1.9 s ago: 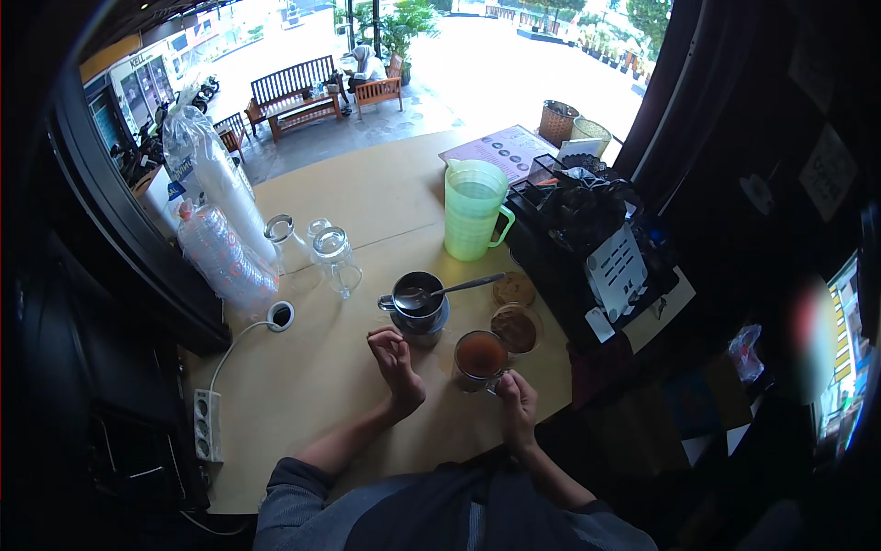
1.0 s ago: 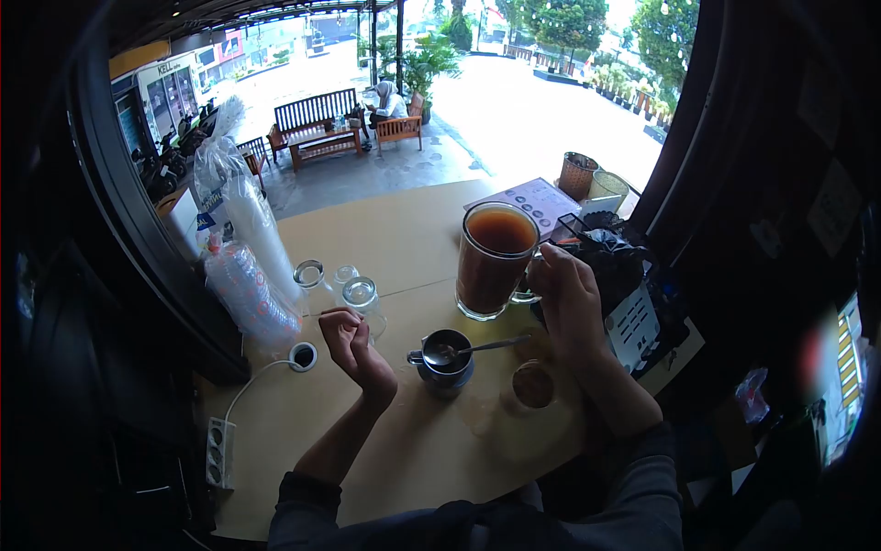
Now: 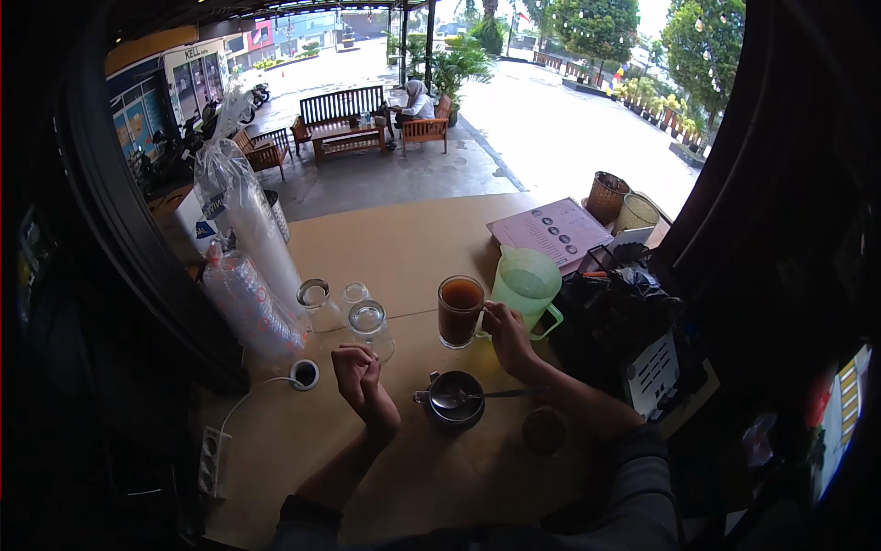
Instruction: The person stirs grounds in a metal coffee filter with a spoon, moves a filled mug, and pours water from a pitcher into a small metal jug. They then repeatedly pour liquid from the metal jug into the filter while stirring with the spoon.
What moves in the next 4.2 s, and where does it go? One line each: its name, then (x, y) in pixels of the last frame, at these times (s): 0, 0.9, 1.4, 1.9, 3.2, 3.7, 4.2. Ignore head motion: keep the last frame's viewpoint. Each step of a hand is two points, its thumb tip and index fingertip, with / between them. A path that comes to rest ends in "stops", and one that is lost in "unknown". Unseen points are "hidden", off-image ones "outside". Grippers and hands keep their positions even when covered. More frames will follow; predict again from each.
glass mug of brown coffee: (460, 311) (448, 333) (448, 317) (458, 287) (479, 272) stops
left hand: (372, 362)/(364, 361) (459, 352)/(452, 316) (459, 336)/(452, 301) (471, 297)/(456, 268) (438, 343)/(449, 333) (422, 381)/(433, 353) (373, 337)/(374, 356)
right hand: (491, 301)/(482, 308) (472, 333)/(468, 328) (493, 330)/(483, 314) (535, 346)/(518, 345) (557, 397)/(560, 363) (498, 412)/(504, 380) (504, 416)/(510, 383)

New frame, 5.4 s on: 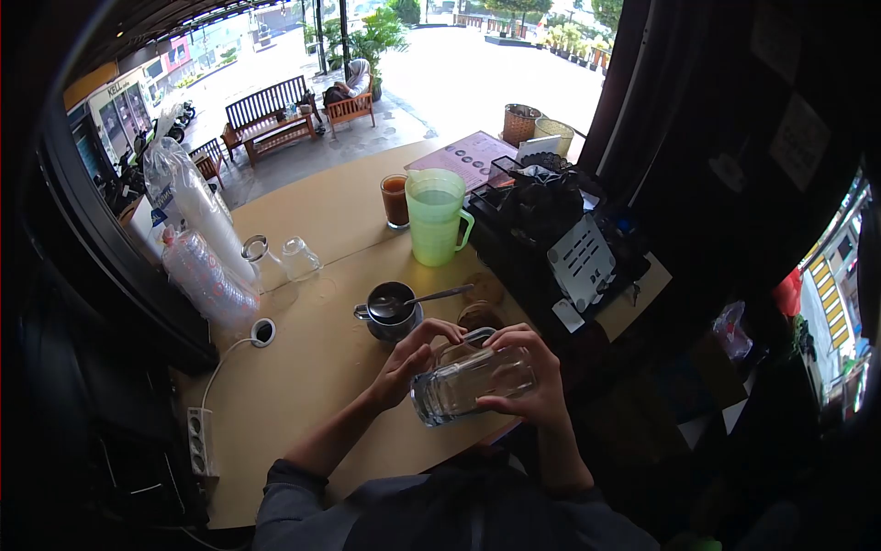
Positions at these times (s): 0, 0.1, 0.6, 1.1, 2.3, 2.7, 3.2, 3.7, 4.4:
clear empty glass mug: (468, 382) (461, 388) (452, 367) (455, 377) (415, 373) stops
metal coffee filter: (392, 309) (392, 309) (392, 309) (392, 309) (392, 309) (392, 311) (412, 313) (453, 360) (442, 362)
metal spoon: (420, 299) (420, 299) (420, 299) (420, 299) (419, 307) (417, 306) (505, 312) (528, 314) (506, 322)
left hand: (429, 349)/(456, 335) (447, 373)/(464, 336) (441, 403)/(436, 349) (439, 404)/(429, 361) (380, 353)/(340, 329) (412, 326)/(375, 286) (438, 334)/(392, 286) (469, 387)/(442, 330) (454, 390)/(424, 339)
right hand: (486, 399)/(497, 338) (466, 407)/(473, 356) (450, 403)/(445, 341) (445, 403)/(447, 343) (440, 310)/(433, 295) (434, 318)/(424, 313) (582, 344)/(554, 335) (592, 336)/(567, 332) (521, 310)/(520, 317)

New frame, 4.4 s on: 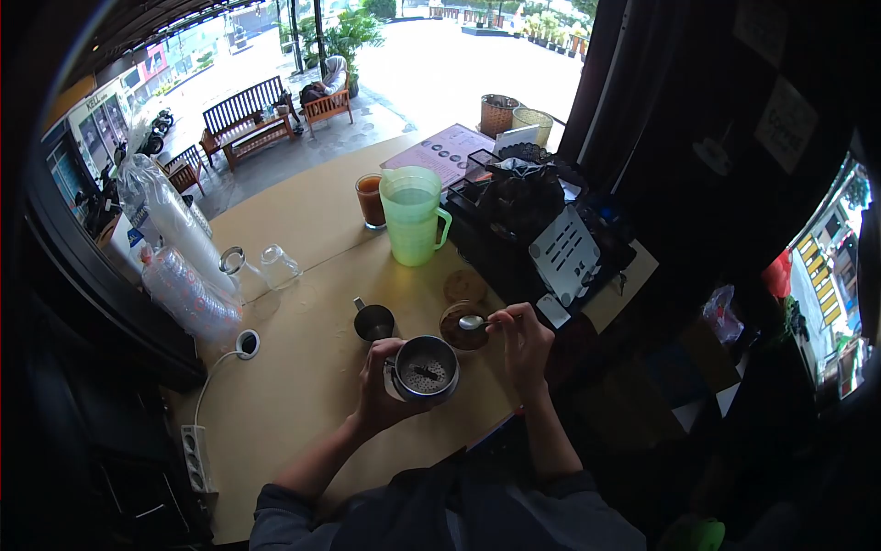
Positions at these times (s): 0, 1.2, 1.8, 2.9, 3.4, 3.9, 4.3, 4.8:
metal spoon: (489, 322) (490, 321) (463, 354) (457, 366) (460, 363) (462, 361) (468, 365) (471, 369)
small steel jug: (374, 325) (374, 325) (374, 325) (378, 330) (379, 319) (393, 319) (412, 322) (415, 310)
left hand: (439, 395)/(404, 346) (441, 395)/(402, 344) (445, 393)/(404, 343) (347, 311)/(363, 308) (354, 303)/(364, 284) (374, 301)/(378, 264) (400, 318)/(406, 284) (413, 327)/(419, 298)
right hand: (503, 311)/(502, 317) (538, 306)/(524, 316) (522, 377)/(506, 365) (514, 384)/(494, 368) (525, 382)/(503, 367) (529, 387)/(507, 370) (536, 392)/(512, 374) (550, 394)/(525, 376)

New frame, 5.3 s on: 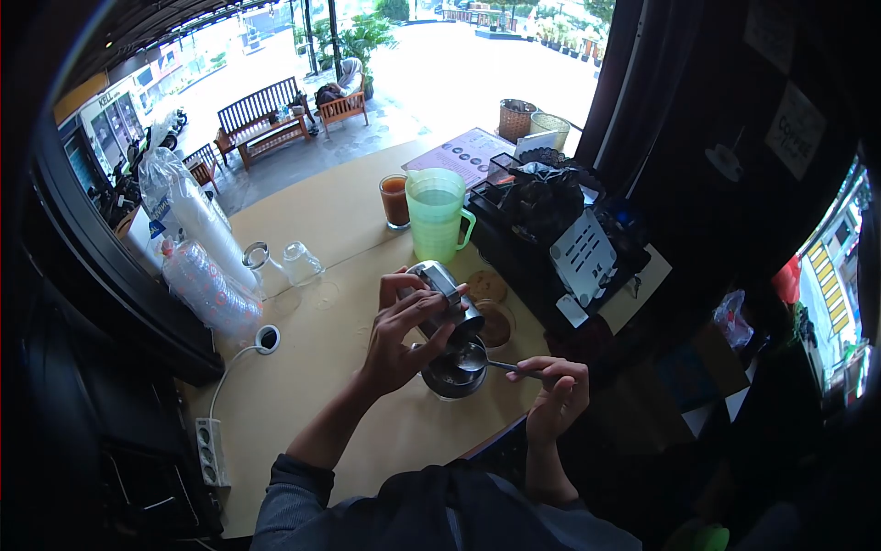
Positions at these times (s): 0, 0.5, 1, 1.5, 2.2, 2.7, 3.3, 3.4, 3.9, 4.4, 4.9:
metal spoon: (499, 363) (498, 364) (476, 356) (474, 353) (474, 354) (474, 358) (475, 353) (473, 355) (468, 352) (476, 352) (477, 360)
left hand: (450, 328)/(455, 300) (441, 325)/(446, 294) (436, 326)/(444, 289) (443, 330)/(450, 302) (445, 332)/(452, 307) (448, 337)/(449, 311) (451, 342)/(452, 318) (452, 341)/(455, 317) (440, 331)/(441, 306) (443, 340)/(436, 320) (437, 338)/(435, 326)

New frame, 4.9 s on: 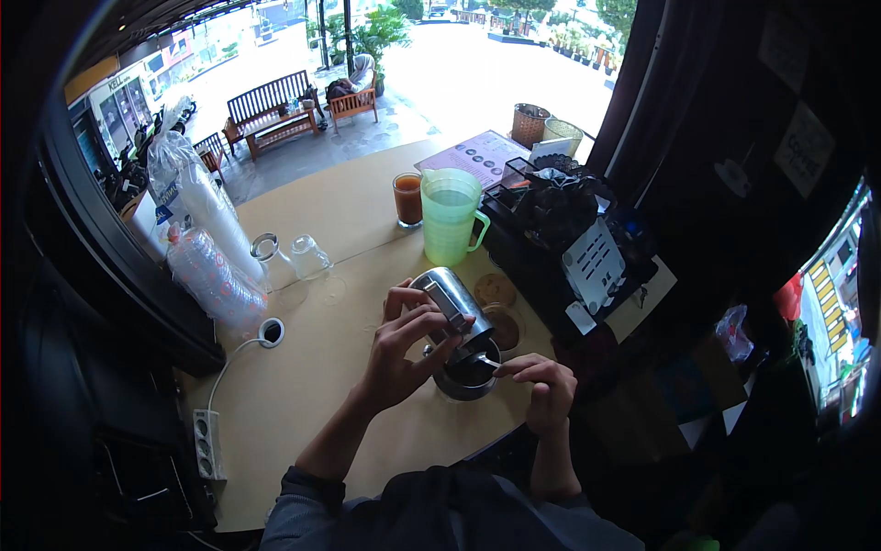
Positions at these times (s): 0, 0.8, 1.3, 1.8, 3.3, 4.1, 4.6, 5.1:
small steel jug: (453, 309) (452, 308) (454, 313) (458, 313) (459, 319) (464, 322) (448, 319) (408, 326)
left hand: (453, 340)/(453, 327) (454, 337)/(457, 326) (461, 349)/(472, 326) (462, 347)/(475, 326) (457, 341)/(470, 319) (474, 368)/(484, 363) (430, 322)/(425, 286) (383, 302)/(391, 294)
right hand: (530, 386)/(512, 376) (539, 380)/(514, 375) (547, 364)/(517, 359) (556, 367)/(522, 361) (537, 377)/(513, 369) (544, 373)/(518, 366) stops

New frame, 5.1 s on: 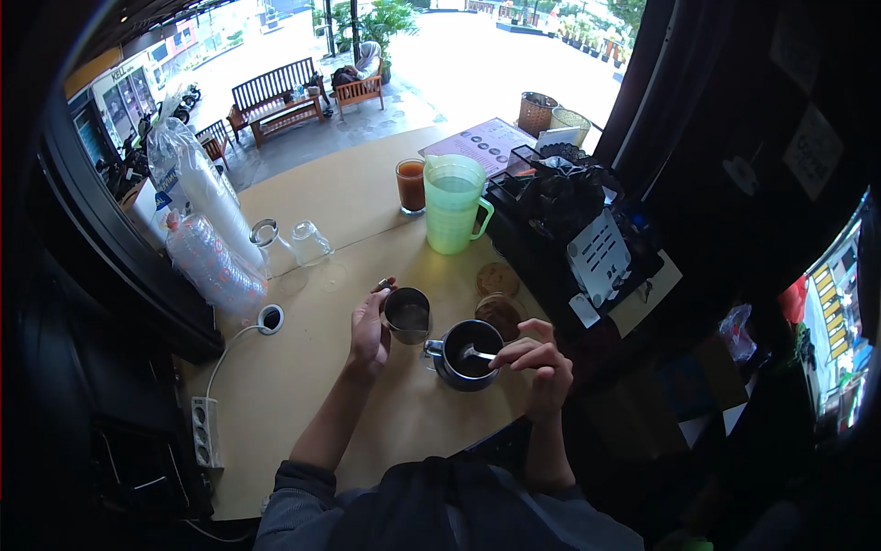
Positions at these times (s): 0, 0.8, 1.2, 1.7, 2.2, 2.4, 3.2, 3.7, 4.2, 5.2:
metal spoon: (486, 357) (486, 371) (500, 354) (486, 349) (483, 353) (474, 354) (480, 343) (486, 338) (485, 357) (488, 363)
left hand: (382, 289)/(391, 282) (389, 295)/(387, 302) (466, 373)/(454, 309) (482, 382)/(464, 323) (485, 379)/(461, 321) (483, 379)/(460, 322) (476, 381)/(460, 323) (473, 384)/(462, 324) (483, 377)/(459, 323) (486, 375)/(453, 326)
right hand: (549, 373)/(513, 363) (512, 423)/(508, 393) (562, 399)/(528, 370) (486, 405)/(497, 377) (528, 393)/(505, 363) (516, 394)/(494, 370) (558, 339)/(512, 343) (566, 337)/(520, 337) (525, 406)/(499, 380) (471, 425)/(489, 400)

